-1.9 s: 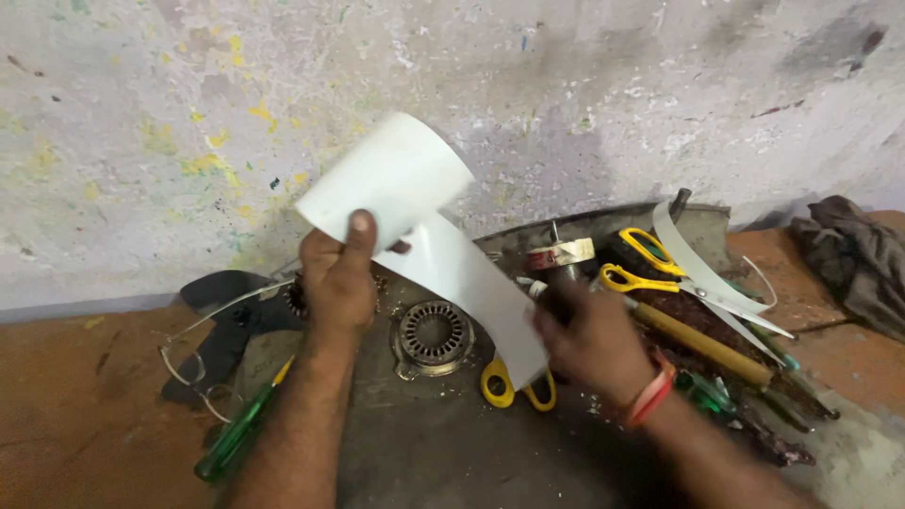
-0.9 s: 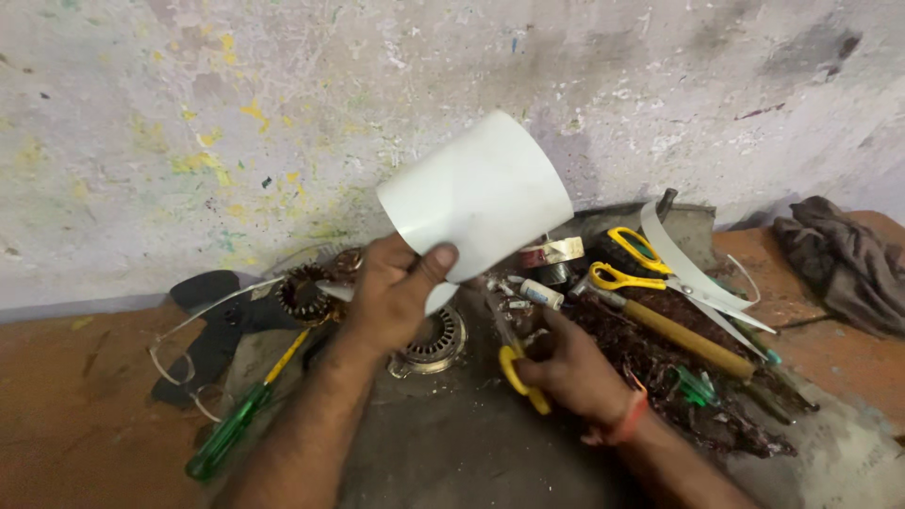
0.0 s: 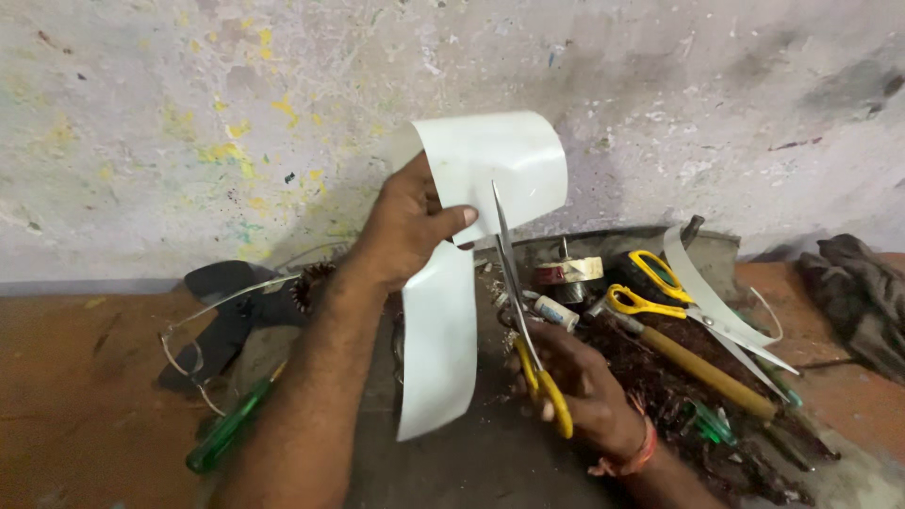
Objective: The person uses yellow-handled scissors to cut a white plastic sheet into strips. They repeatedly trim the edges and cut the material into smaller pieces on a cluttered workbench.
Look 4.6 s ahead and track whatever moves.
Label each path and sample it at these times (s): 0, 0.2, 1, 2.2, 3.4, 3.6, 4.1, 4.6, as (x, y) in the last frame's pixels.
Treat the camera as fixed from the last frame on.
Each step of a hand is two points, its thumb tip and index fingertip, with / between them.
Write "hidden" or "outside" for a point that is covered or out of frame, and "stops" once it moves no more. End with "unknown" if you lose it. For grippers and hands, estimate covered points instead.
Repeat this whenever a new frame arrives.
white plastic sheet: (481, 184) (485, 181) (491, 182) (497, 177) (506, 174) (502, 167) stops
left hand: (472, 216)/(471, 158) (473, 217)/(474, 162) (479, 221)/(483, 170) (480, 221)/(485, 161) (481, 217)/(484, 155) stops

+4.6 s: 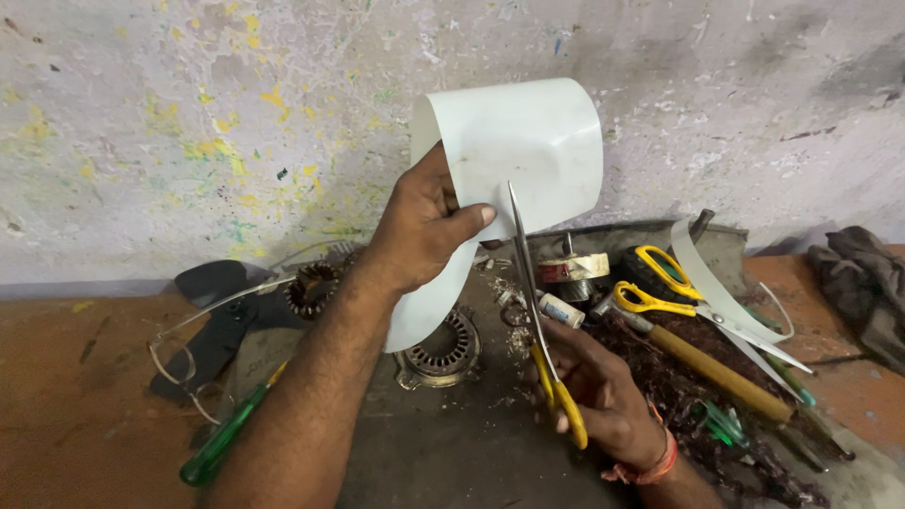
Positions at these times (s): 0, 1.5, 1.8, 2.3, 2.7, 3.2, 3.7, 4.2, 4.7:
white plastic sheet: (506, 161) (507, 164) (508, 164) (507, 162) (547, 194) (532, 187) (507, 167) (534, 196) (509, 176)
left hand: (486, 215)/(490, 143) (489, 217)/(495, 147) (487, 218)/(493, 148) (489, 215)/(494, 150) (519, 246)/(522, 177) (519, 246)/(522, 172) (491, 214)/(487, 142) (516, 240)/(515, 168) (499, 213)/(496, 153)
right hand: (552, 425)/(537, 322) (554, 428)/(537, 324) (553, 429)/(537, 325) (549, 418)/(538, 326) (559, 410)/(548, 317) (557, 407)/(545, 323) (545, 420)/(540, 322) stops

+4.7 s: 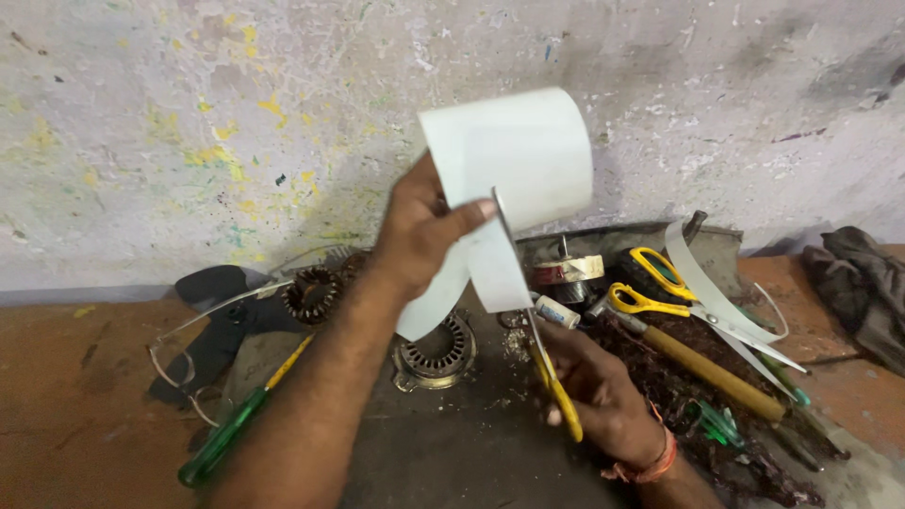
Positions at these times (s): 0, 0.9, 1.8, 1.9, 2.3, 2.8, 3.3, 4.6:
white plastic sheet: (501, 177) (477, 207) (465, 211) (459, 207) (448, 201) (457, 212) (462, 224) (520, 197)
yellow-handled scissors: (536, 336) (513, 331) (504, 330) (500, 326) (495, 334) (503, 339) (506, 349) (533, 334)
left hand: (490, 213)/(487, 154) (457, 223)/(430, 163) (435, 225)/(426, 166) (430, 226)/(426, 170) (434, 230)/(428, 176) (440, 236)/(433, 180) (431, 221)/(432, 175) (497, 220)/(493, 169)
right hand: (545, 415)/(535, 323) (521, 397)/(515, 319) (518, 408)/(509, 321) (517, 412)/(506, 321) (516, 421)/(499, 330) (529, 426)/(506, 335) (535, 437)/(511, 342) (551, 418)/(531, 326)

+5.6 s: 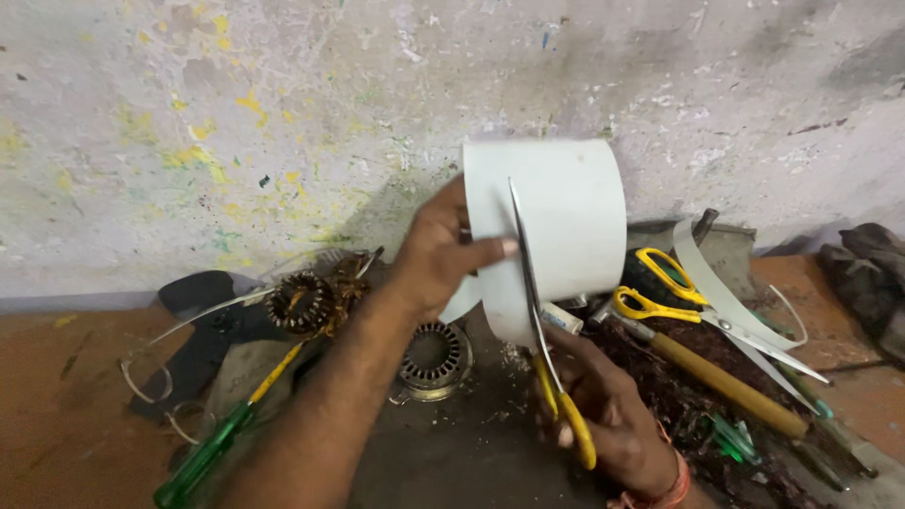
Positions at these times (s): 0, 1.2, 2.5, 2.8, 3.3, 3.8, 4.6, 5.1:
white plastic sheet: (546, 223) (527, 191) (563, 229) (560, 218) (515, 209) (543, 225) (486, 194) (537, 238)
yellow-handled scissors: (542, 342) (539, 345) (560, 335) (561, 334) (540, 352) (554, 342) (531, 350) (552, 344)
left hand: (517, 247)/(516, 178) (488, 213)/(458, 123) (527, 254)/(501, 159) (531, 251)/(506, 156) (487, 202)/(479, 143) (522, 246)/(513, 171) (462, 197)/(456, 141) (513, 244)/(512, 182)
right hand: (555, 435)/(540, 331) (556, 440)/(535, 337) (566, 423)/(553, 323) (569, 420)/(555, 322) (549, 435)/(540, 331) (566, 431)/(547, 325) (545, 442)/(537, 336) (567, 433)/(548, 327)

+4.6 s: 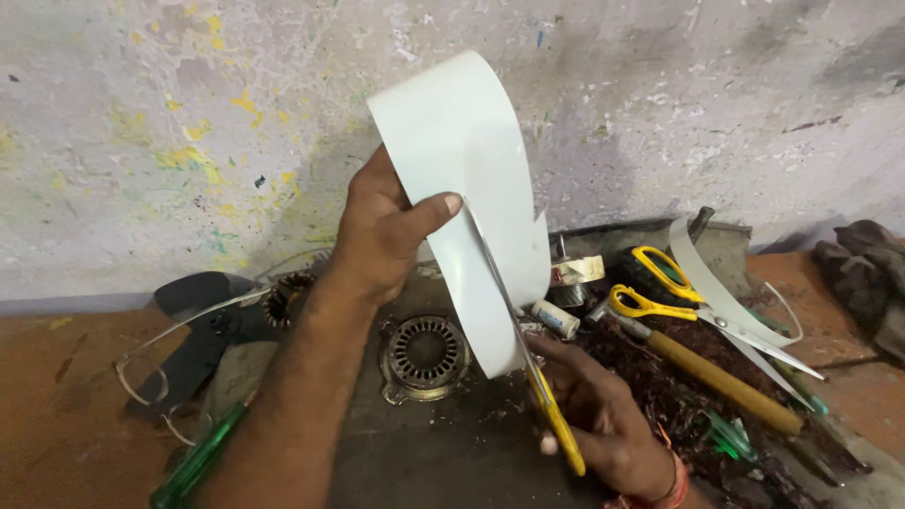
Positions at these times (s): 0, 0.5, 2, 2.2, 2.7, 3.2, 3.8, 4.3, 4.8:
white plastic sheet: (478, 198) (530, 241) (520, 242) (497, 229) (522, 224) (515, 232) (524, 226) (525, 237) (511, 235)
yellow-handled scissors: (525, 353) (546, 347) (545, 343) (535, 351) (547, 351) (541, 347) (542, 354) (543, 351) (536, 358)
left hand: (454, 201)/(448, 145) (506, 247)/(505, 185) (505, 247)/(502, 183) (480, 218)/(472, 162) (508, 248)/(505, 186) (499, 240)/(493, 181) (495, 233)/(494, 179) (505, 236)/(498, 183) (471, 203)/(467, 160)
right hand: (539, 445)/(531, 340) (560, 437)/(542, 330) (554, 425)/(542, 333) (544, 436)/(535, 337) (554, 435)/(539, 333) (551, 431)/(545, 333) (559, 440)/(539, 334) (553, 430)/(543, 336) (541, 439)/(533, 339)

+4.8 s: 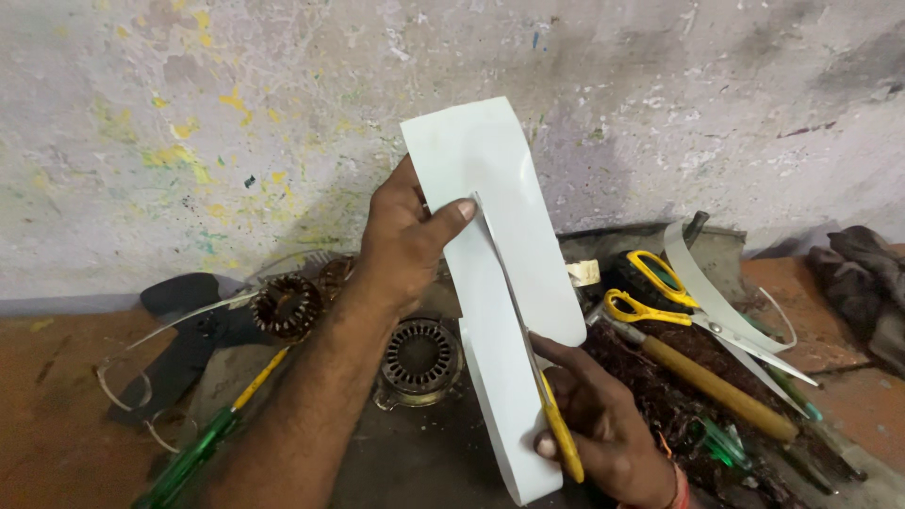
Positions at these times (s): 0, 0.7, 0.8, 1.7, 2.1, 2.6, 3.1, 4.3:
white plastic sheet: (509, 238) (534, 270) (535, 268) (547, 275) stops
yellow-handled scissors: (533, 362) (545, 357) (544, 357) (551, 352) (554, 352) (551, 349) stops
left hand: (469, 205)/(465, 161) (494, 222)/(498, 187) (493, 225)/(497, 189) (517, 243)/(521, 203) (520, 253)/(523, 215) stops
right hand: (537, 444)/(530, 342) (556, 436)/(540, 337) (556, 439)/(538, 338) (552, 425)/(546, 330) (558, 424)/(546, 330) (549, 419)/(547, 329) (545, 419)/(546, 330) (550, 412)/(549, 335)

